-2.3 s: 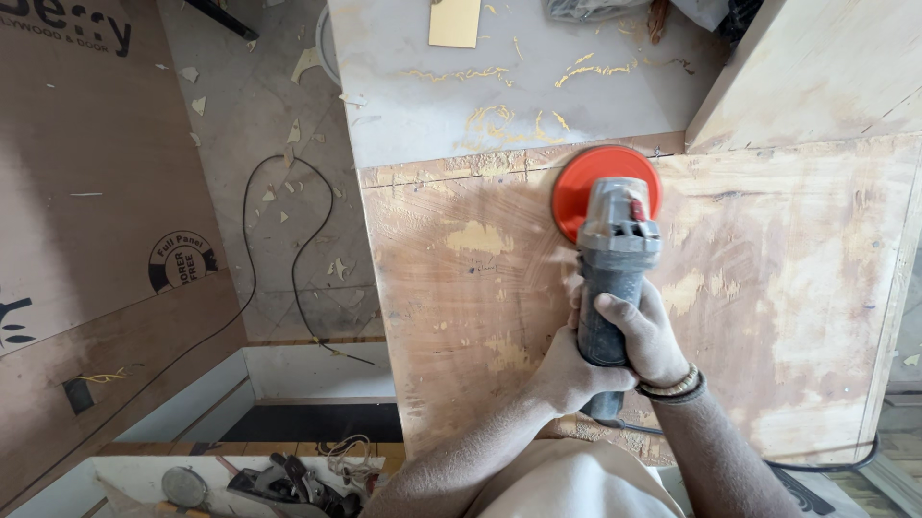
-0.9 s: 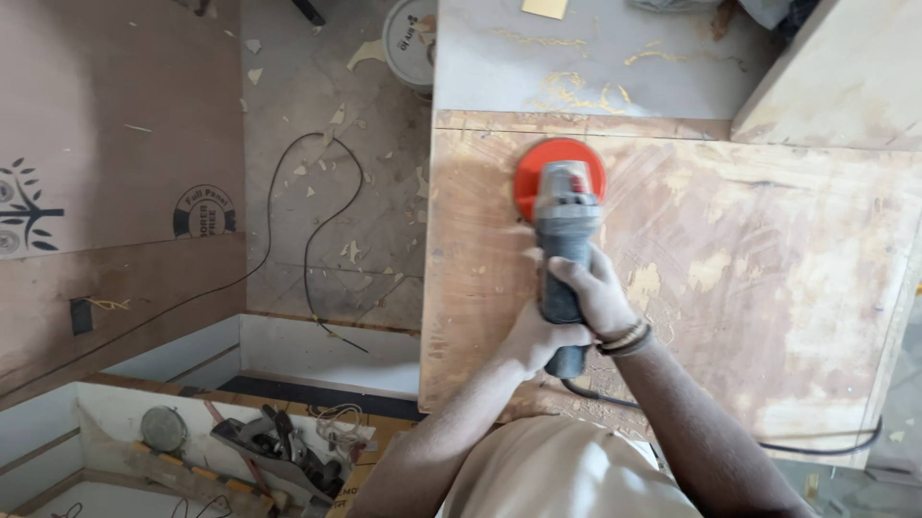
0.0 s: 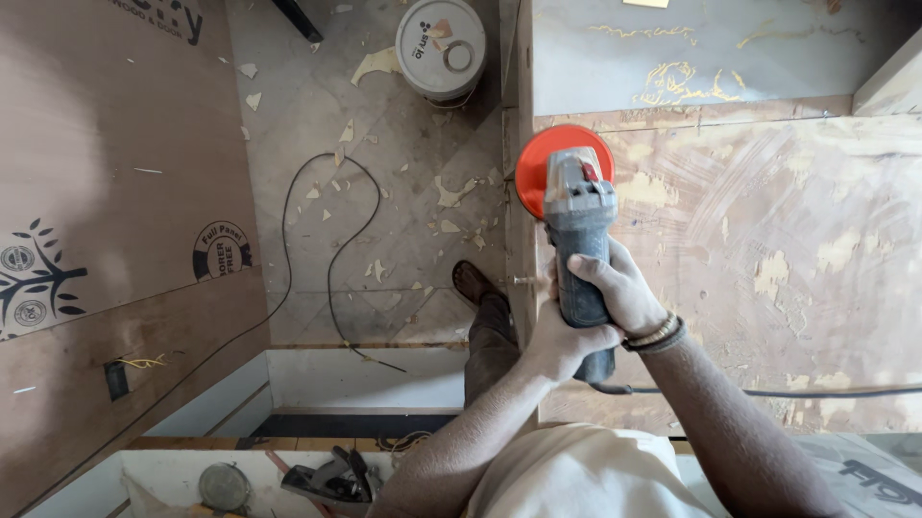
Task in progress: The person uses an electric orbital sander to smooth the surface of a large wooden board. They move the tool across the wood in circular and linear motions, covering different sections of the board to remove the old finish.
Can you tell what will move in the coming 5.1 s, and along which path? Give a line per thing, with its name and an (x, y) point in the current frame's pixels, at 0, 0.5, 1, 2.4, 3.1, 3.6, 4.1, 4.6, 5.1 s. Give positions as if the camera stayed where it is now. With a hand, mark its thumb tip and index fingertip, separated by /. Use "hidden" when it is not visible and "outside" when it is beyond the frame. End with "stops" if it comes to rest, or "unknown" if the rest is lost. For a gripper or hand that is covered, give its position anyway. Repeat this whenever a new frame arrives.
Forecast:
left hand: (616, 329)/(605, 300) (639, 364)/(631, 329) (682, 394)/(676, 357) (751, 222)/(753, 200) (773, 208)/(776, 187) (767, 206)/(777, 181) (775, 202)/(788, 175) (779, 193)/(790, 171) (796, 180)/(805, 160)
right hand: (575, 258)/(559, 246) (618, 285)/(598, 270) (670, 316)/(651, 296) (826, 161)/(816, 143) (858, 150)/(855, 131) (849, 151)/(846, 130) (862, 144)/(860, 121) (870, 136)/(867, 115) (887, 122)/(884, 102)

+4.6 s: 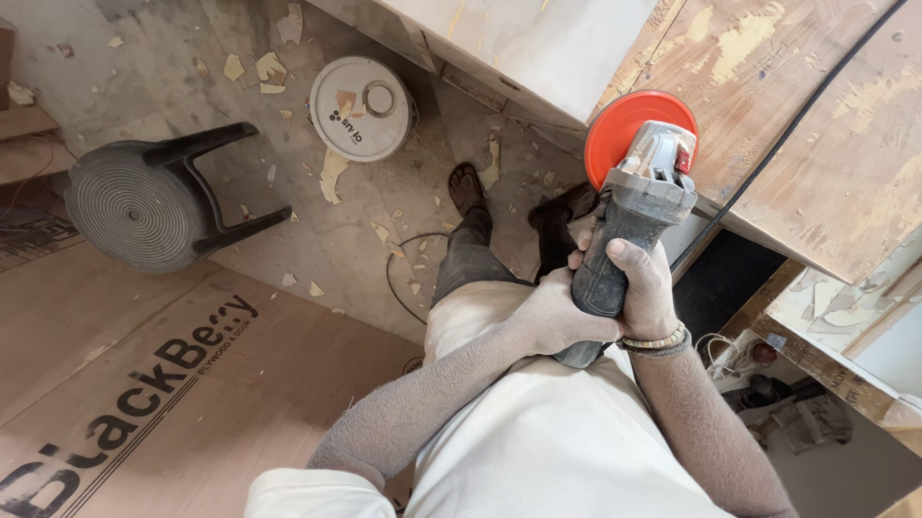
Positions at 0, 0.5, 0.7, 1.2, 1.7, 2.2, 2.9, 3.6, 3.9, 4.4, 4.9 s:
left hand: (616, 333)/(608, 295) (616, 308)/(608, 276) (616, 304)/(607, 271) (613, 296)/(606, 266) (611, 296)/(603, 266) (610, 295)/(604, 266) (611, 294)/(605, 266) (615, 293)/(608, 266) (616, 292)/(610, 265) (621, 285)/(616, 261) (644, 269)/(633, 233)
right hand: (614, 246)/(600, 220) (615, 221)/(602, 199) (614, 218)/(601, 195) (613, 209)/(602, 188) (610, 208)/(600, 186) (609, 206)/(600, 188) (609, 207)/(597, 187) (613, 206)/(600, 186) (614, 203)/(601, 182) (626, 196)/(611, 176) (657, 171)/(635, 162)

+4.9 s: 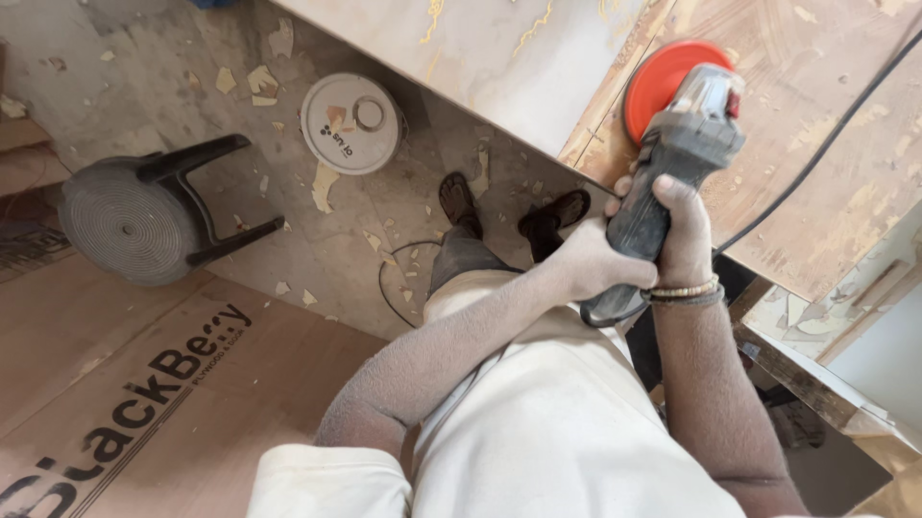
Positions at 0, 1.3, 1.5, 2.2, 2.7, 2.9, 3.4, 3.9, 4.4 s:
left hand: (649, 280)/(638, 243) (628, 345)/(614, 317) (621, 351)/(607, 323) (643, 344)/(632, 321) (647, 336)/(638, 316) (643, 337)/(634, 316) (631, 342)/(621, 317) (621, 338)/(610, 314) (618, 336)/(608, 314)
right hand: (661, 181)/(638, 171) (602, 263)/(585, 237) (589, 267)/(574, 247) (618, 256)/(599, 240) (621, 250)/(602, 236) (616, 251)/(597, 237) (604, 255)/(585, 240) (594, 251)/(576, 236) (593, 250)/(575, 234)

